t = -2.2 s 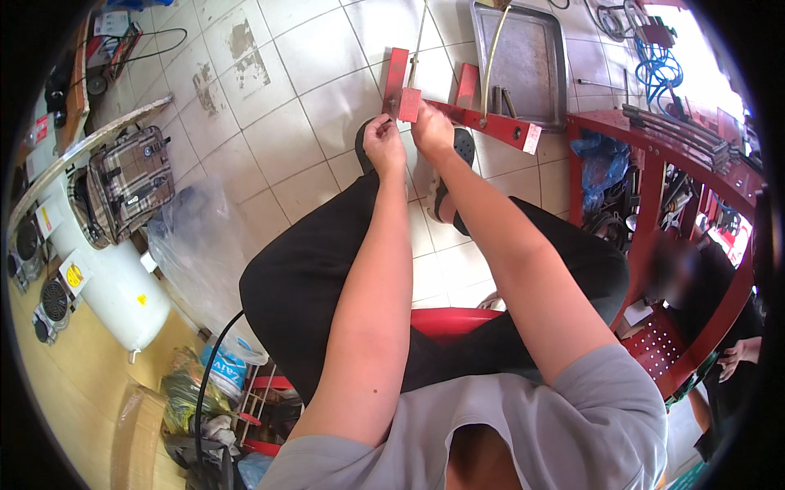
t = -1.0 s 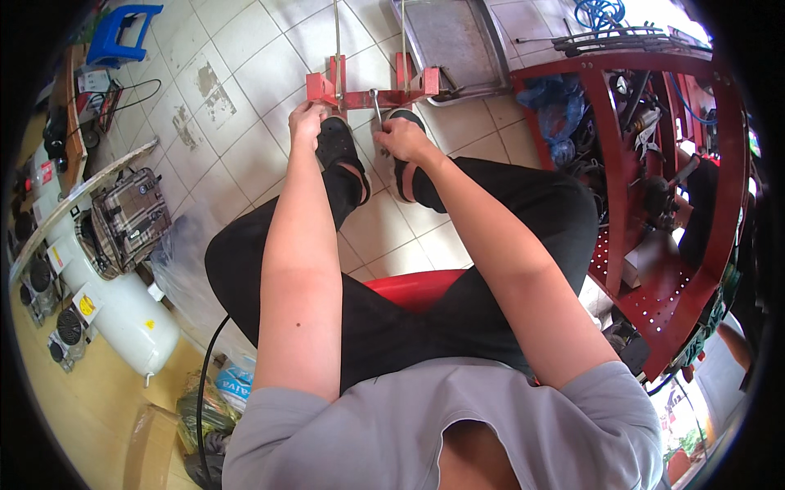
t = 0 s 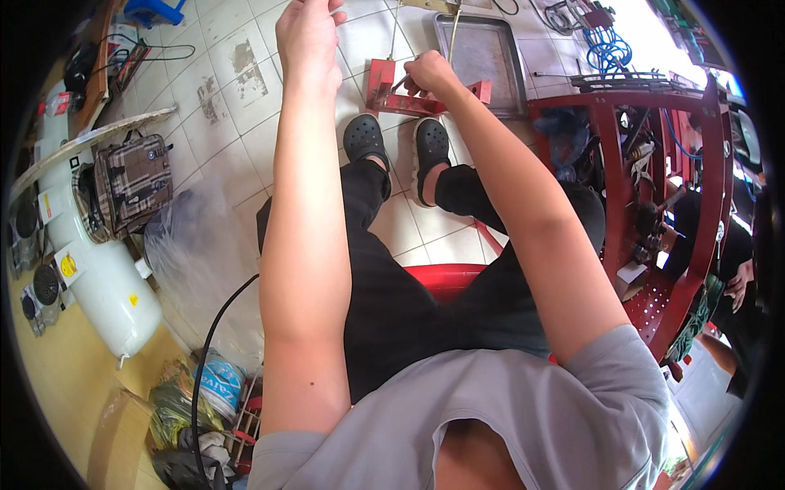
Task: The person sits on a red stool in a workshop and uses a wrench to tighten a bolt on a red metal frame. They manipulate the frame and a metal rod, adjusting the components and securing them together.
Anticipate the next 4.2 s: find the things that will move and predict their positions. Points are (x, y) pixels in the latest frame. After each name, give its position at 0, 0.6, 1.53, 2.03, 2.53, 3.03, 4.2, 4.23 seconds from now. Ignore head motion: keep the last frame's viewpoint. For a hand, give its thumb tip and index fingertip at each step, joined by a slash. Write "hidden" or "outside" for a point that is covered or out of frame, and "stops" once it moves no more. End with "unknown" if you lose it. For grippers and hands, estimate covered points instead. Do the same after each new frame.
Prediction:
metal wrench: (399, 85) (402, 72) (385, 114) (414, 125) (456, 80) hidden (400, 83) (398, 84)
left hand: outside outside outside outside (456, 83)/(442, 77) (447, 113)/(434, 101) (400, 61)/(386, 44) (399, 60)/(385, 45)
right hand: (409, 70)/(410, 86) (406, 52)/(403, 64) (382, 131)/(388, 119) (417, 136)/(409, 143) (465, 86)/(460, 75) (450, 77)/(431, 87) (407, 78)/(416, 85) (405, 77)/(416, 84)

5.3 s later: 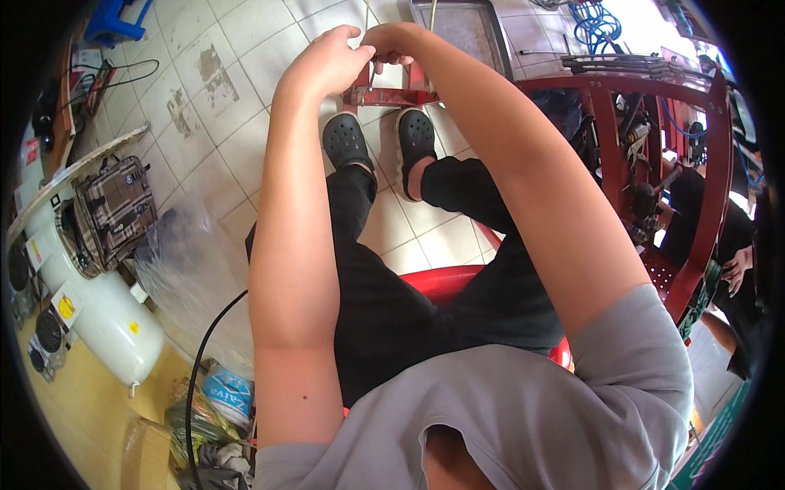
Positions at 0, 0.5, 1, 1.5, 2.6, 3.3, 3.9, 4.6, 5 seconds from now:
metal wrench: (370, 73) (366, 69) (369, 76) (363, 105) (365, 116) (392, 122) (402, 61) (380, 32) (529, 89)
left hand: (373, 49)/(352, 34) (369, 48)/(351, 36) (362, 43)/(349, 30) (367, 34)/(353, 24) (380, 36)/(353, 34) (382, 30)/(356, 24) (384, 27)/(359, 21) (374, 52)/(358, 31) (359, 90)/(360, 63)
right hand: (375, 58)/(379, 69) (366, 48)/(371, 62) (364, 57)/(370, 70) (365, 115)/(365, 114) (363, 129)/(368, 126) (397, 140)/(402, 141) (398, 62)/(404, 65) (369, 35)/(381, 43) (515, 87)/(515, 96)

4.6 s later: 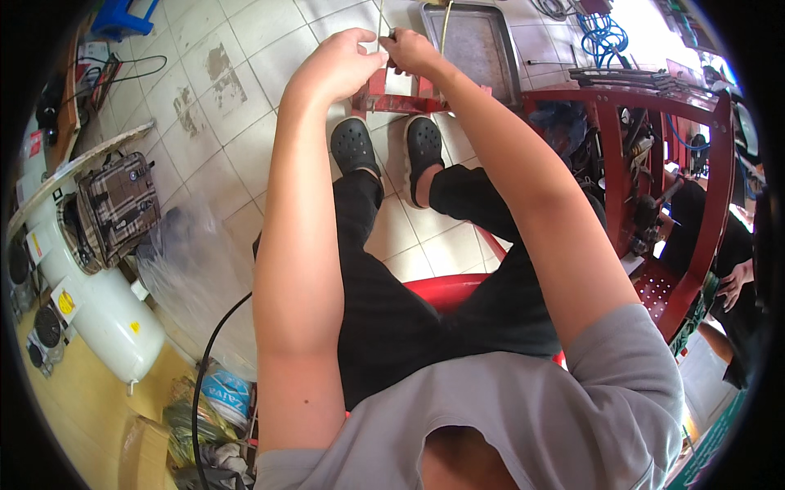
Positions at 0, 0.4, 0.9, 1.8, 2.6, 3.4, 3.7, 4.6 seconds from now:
red metal frame with rods: (397, 103) (400, 107) (361, 99) (396, 89) (393, 94) (393, 85) stops
metal wrench: (391, 39) (538, 103) (504, 163) (440, 126) (425, 118) (457, 135) (429, 149) (418, 122)
left hand: (388, 60)/(372, 38) (370, 96)/(372, 70) (328, 116)/(321, 87) (411, 91)/(382, 56) (426, 79)/(400, 64) (409, 133)/(393, 121) (417, 160)/(408, 143) (424, 167)/(405, 163)
right hand: (381, 41)/(392, 49) (525, 101)/(524, 109) (523, 174)/(520, 159) (451, 130)/(446, 123) (439, 115)/(435, 109) (452, 139)/(458, 134) (436, 159)/(442, 148) (431, 128)/(434, 128)

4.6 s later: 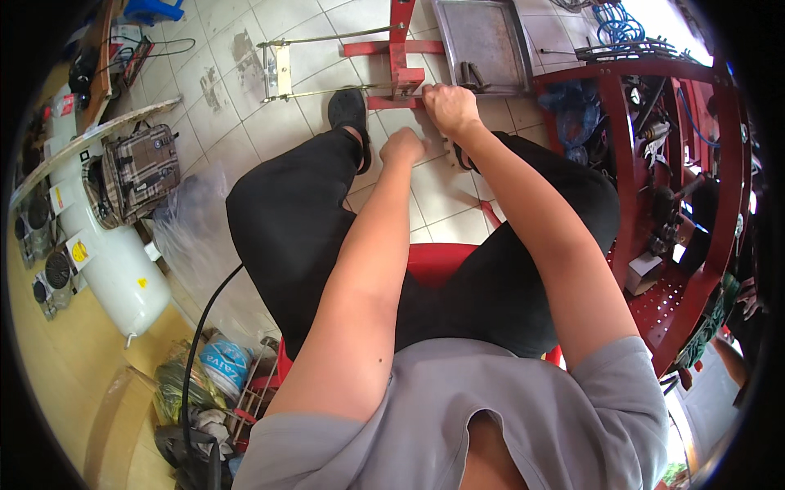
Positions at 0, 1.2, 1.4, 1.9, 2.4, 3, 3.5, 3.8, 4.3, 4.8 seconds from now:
red metal frame with rods: (399, 64) (399, 64) (399, 64) (399, 64) (399, 64) (400, 61) (390, 63) (378, 73) (378, 82) (377, 93)
metal wrench: (420, 96) (432, 102) (430, 108) (403, 123) (437, 132) (437, 107) (428, 105) (401, 106) (376, 76) (346, 44)
left hand: (428, 143)/(411, 139) (414, 112)/(413, 115) (410, 116)/(410, 119) (414, 150)/(416, 152) (362, 92)/(359, 91) (385, 90)/(395, 88) (358, 68)/(356, 57) (324, 142)/(322, 124) (301, 315)/(289, 304) (354, 73)/(344, 59)
right hand: (432, 101)/(436, 102) (444, 108)/(458, 111) (439, 111)/(452, 115) (402, 132)/(408, 127) (443, 136)/(452, 139) (464, 131)/(466, 122) (440, 118)/(443, 111) (411, 102)/(412, 97) (364, 71)/(373, 70) (361, 53)/(369, 43)

